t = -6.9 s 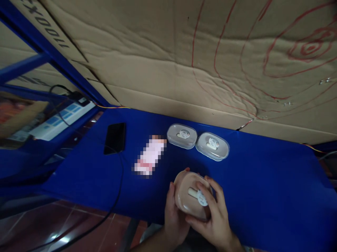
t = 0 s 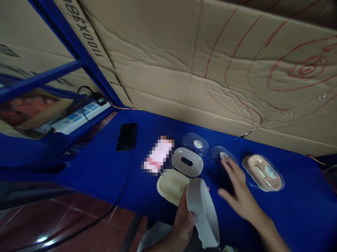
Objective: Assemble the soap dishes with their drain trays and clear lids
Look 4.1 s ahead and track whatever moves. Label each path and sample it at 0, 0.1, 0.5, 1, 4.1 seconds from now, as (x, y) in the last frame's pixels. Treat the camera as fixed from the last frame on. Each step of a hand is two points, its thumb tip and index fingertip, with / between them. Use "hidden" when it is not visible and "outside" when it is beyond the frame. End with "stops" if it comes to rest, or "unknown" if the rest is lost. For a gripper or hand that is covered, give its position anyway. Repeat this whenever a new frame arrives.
light blue-gray drain tray: hidden (203, 214) (214, 216) (222, 184) (221, 173)
cream soap dish base: hidden (201, 216) (203, 220) (212, 214) (217, 200)
right hand: (218, 192)/(222, 165) (214, 222)/(215, 186) (224, 235)/(218, 196) (224, 198)/(223, 177) (237, 251)/(238, 224)

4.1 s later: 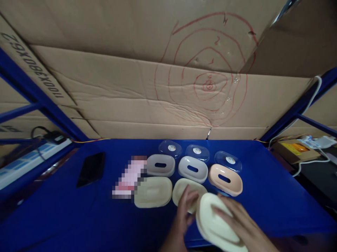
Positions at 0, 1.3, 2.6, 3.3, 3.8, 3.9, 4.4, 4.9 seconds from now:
gray-mauve drain tray: (161, 165) (161, 165) (143, 205) (136, 199) (136, 200) (138, 200) (139, 198) (159, 157)
clear lid with sticker: (170, 148) (170, 148) (169, 148) (139, 195) (140, 196) (141, 197) (143, 196) (160, 155)
cream soap dish base: (153, 192) (132, 227) (142, 204) (136, 198) (135, 199) (136, 199) (137, 198) hidden
cream soap dish base: (220, 223) (193, 203) stops
right hand: (222, 247)/(213, 212) (139, 225)/(137, 204) (167, 155)/(165, 143) (141, 213)/(137, 181) (144, 211)/(144, 180) (145, 212)/(145, 180) (145, 221)/(145, 182) (162, 167)/(159, 149)

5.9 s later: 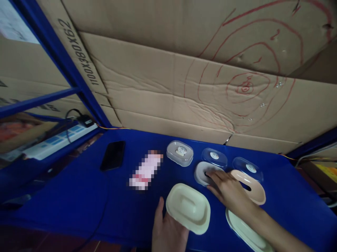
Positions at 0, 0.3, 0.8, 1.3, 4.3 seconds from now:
light blue-gray drain tray: (208, 174) (192, 189) (185, 195) (190, 196) (208, 160)
peach drain tray: (249, 187) (249, 187) (249, 187) (249, 187) (191, 214)
clear lid with sticker: (214, 157) (214, 157) (212, 156) (197, 197) (209, 158)
cream soap dish base: (188, 208) (188, 203) (183, 197) (189, 199) hidden
cream soap dish base: (246, 231) (246, 231) (246, 231) (246, 231) (186, 224)
left hand: (166, 203)/(174, 194) (169, 198)/(177, 184) (165, 194)/(171, 185) (177, 199)/(184, 185) (170, 203)/(179, 197)
right hand: (207, 181)/(203, 174) (199, 199)/(191, 187) (210, 160)/(208, 146) (199, 219)/(199, 181) (201, 237)/(194, 225)

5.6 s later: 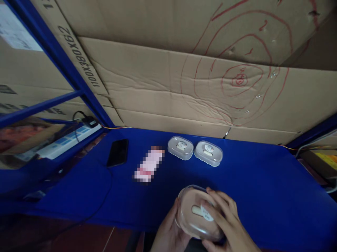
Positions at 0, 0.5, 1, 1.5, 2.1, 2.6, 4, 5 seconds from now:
gray-mauve drain tray: (181, 148) (181, 148) (181, 148) (181, 148) (181, 148) (181, 148) (181, 148) (172, 196)
peach drain tray: (199, 212) (197, 212) (196, 211) (198, 212) (192, 211) (195, 207) (238, 156) (239, 154)
clear lid with sticker: (181, 146) (181, 146) (181, 146) (181, 146) (181, 146) (181, 146) (181, 146) (176, 191)
clear lid with sticker: (200, 212) (198, 213) (198, 213) (199, 214) (197, 216) (197, 208) (239, 155) (240, 152)
left hand: (179, 198)/(192, 196) (177, 195)/(190, 193) (177, 200)/(189, 191) (177, 195)/(191, 192) (191, 226)/(193, 191) (177, 198)/(189, 188) (179, 196)/(184, 189) (156, 192)/(173, 184)
right hand: (205, 234)/(200, 205) (208, 231)/(199, 210) (202, 241)/(200, 207) (208, 250)/(202, 210) (201, 230)/(209, 195) (198, 243)/(204, 196) (239, 162)/(243, 146) (182, 200)/(180, 170)

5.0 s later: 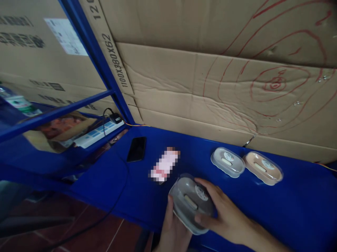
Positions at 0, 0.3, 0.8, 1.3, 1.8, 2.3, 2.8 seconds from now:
gray-mauve drain tray: (190, 205) (188, 209) (186, 210) (202, 183) (200, 180) stops
light blue-gray drain tray: (227, 162) (227, 162) (227, 162) (227, 162) (230, 152) (219, 187) (211, 224)
clear lid with sticker: (194, 199) (204, 161) (206, 155) stops
clear lid with sticker: (229, 160) (229, 160) (229, 160) (229, 160) (231, 150) (227, 188) (236, 170)
cream soap dish base: (190, 204) (188, 207) (188, 208) (189, 205) (193, 212) (189, 211) (189, 211)
left hand: (171, 195)/(188, 190) (168, 197)/(187, 190) (164, 205)/(184, 188) (181, 204)/(174, 184) (179, 204)/(184, 185) (193, 221)/(185, 179) (193, 220)/(198, 190)
right hand: (199, 210)/(198, 177) (204, 170)/(206, 153) (191, 251)/(185, 195) (203, 193)/(201, 173) (218, 161)/(222, 143) (222, 208)/(223, 165) (234, 179)/(234, 160)

